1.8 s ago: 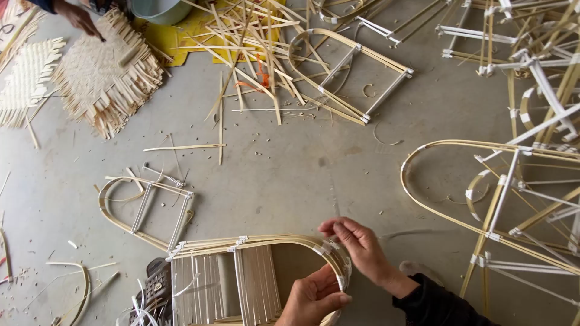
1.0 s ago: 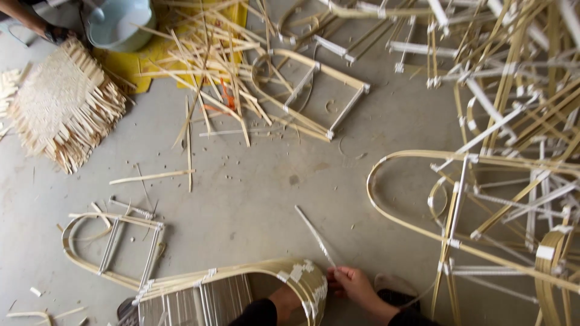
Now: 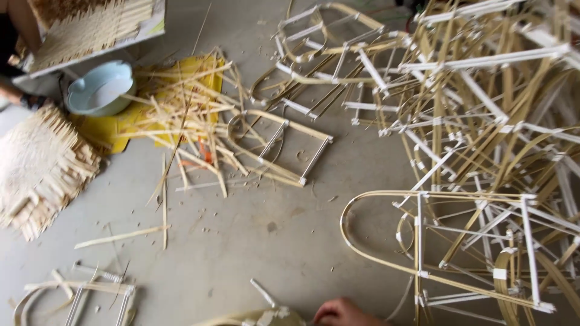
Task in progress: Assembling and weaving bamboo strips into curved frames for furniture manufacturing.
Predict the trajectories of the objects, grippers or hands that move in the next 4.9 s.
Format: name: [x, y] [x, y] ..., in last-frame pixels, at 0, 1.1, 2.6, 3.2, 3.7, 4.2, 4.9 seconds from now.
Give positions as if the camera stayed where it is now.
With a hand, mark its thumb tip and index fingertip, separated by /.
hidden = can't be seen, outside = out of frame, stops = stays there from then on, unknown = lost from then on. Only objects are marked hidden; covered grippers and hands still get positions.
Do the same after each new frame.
stack of arched bamboo frames: [258, 319] outside outside outside outside outside outside
white binding strip: [264, 292] outside [304, 322] [310, 304] [296, 324] [294, 325] [308, 323]
left hand: [296, 321]/[301, 319] outside outside outside outside outside outside
right hand: [324, 317]/[319, 318] outside/[306, 325] outside/[314, 319] [319, 296]/[315, 302] [300, 324]/[298, 322] [302, 323]/[300, 322] [316, 324]/[315, 319]

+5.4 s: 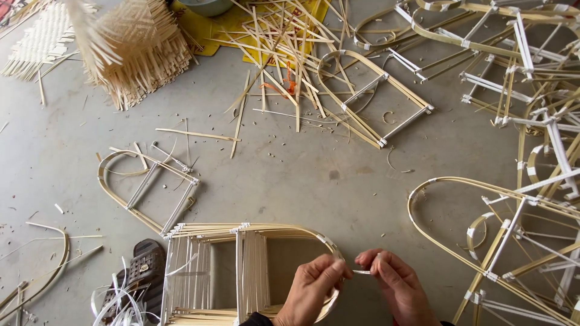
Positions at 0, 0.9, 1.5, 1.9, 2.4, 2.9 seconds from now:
stack of arched bamboo frames: [249, 273] [259, 273] [258, 272] [254, 270] [256, 270] [255, 260]
white binding strip: [357, 272] [352, 277] [350, 277] [355, 274] [361, 268] [372, 235]
left hand: [341, 265]/[346, 278] [340, 280]/[334, 296] [340, 279]/[331, 295] [340, 271]/[332, 287] [350, 270]/[350, 285] [361, 255]/[363, 261]
right hand: [382, 262]/[377, 274] [363, 247]/[370, 261] [360, 248]/[367, 259] [375, 256]/[377, 269] [379, 253]/[372, 260] [357, 258]/[354, 247]

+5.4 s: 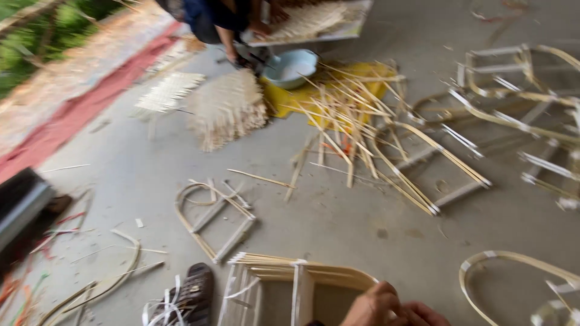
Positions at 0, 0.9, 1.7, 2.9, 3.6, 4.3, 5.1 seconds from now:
stack of arched bamboo frames: [299, 292] [316, 302] [325, 271] [334, 275] [331, 280] [328, 303] [328, 299]
left hand: [400, 316]/[395, 313] [354, 301]/[351, 250] [297, 238]/[294, 250] [277, 307]/[293, 311] [283, 304]/[293, 290] [292, 247]/[273, 224] [289, 251]/[285, 240]
right hand: [407, 310]/[402, 310] [446, 308]/[440, 308] [443, 323]/[435, 320] outside [397, 324]/[387, 308] [344, 237]/[361, 221] [341, 237]/[345, 226]

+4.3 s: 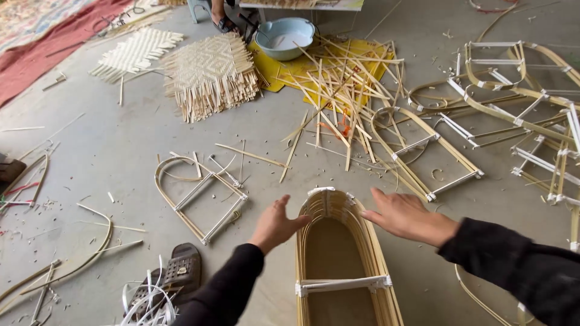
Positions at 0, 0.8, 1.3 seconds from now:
stack of arched bamboo frames: [343, 276] [337, 272] [317, 246]
left hand: [308, 220]/[285, 196] [300, 223]/[294, 212] [275, 233]/[274, 223]
right hand: [364, 213]/[379, 199] [353, 213]/[358, 203] [362, 182]/[355, 183]

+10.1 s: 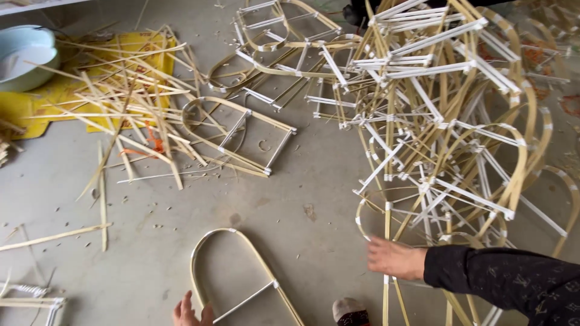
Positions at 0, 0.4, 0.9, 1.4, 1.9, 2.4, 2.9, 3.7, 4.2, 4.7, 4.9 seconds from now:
arched bamboo frame with white crossbars: [245, 297] [245, 297] [245, 297] [245, 297] [245, 297] [245, 297] [245, 297] [242, 324] stops
arched bamboo frame with white crossbars: [419, 281] [405, 262] [244, 197] [197, 300] [195, 325] outside outside [237, 320] [242, 317] stops
arched bamboo frame with white crossbars: hidden [357, 244] [330, 298] outside outside [298, 184] [291, 176] [291, 176] [291, 176] [281, 183] [273, 193]
short arched bamboo frame with white crossbars: [239, 135] [239, 135] [239, 135] [239, 135] [239, 135] [239, 135] [239, 135] [239, 135] [239, 135] [223, 149] [205, 157]
right hand: [390, 266]/[378, 262] [373, 193]/[364, 198] [290, 191]/[284, 191] [252, 276]/[250, 275] [325, 263]/[323, 258] [339, 189]/[342, 184] [249, 273]/[257, 264] [259, 268]/[266, 260] [269, 221]/[270, 196] [280, 222]/[276, 212] [288, 237]/[282, 226]

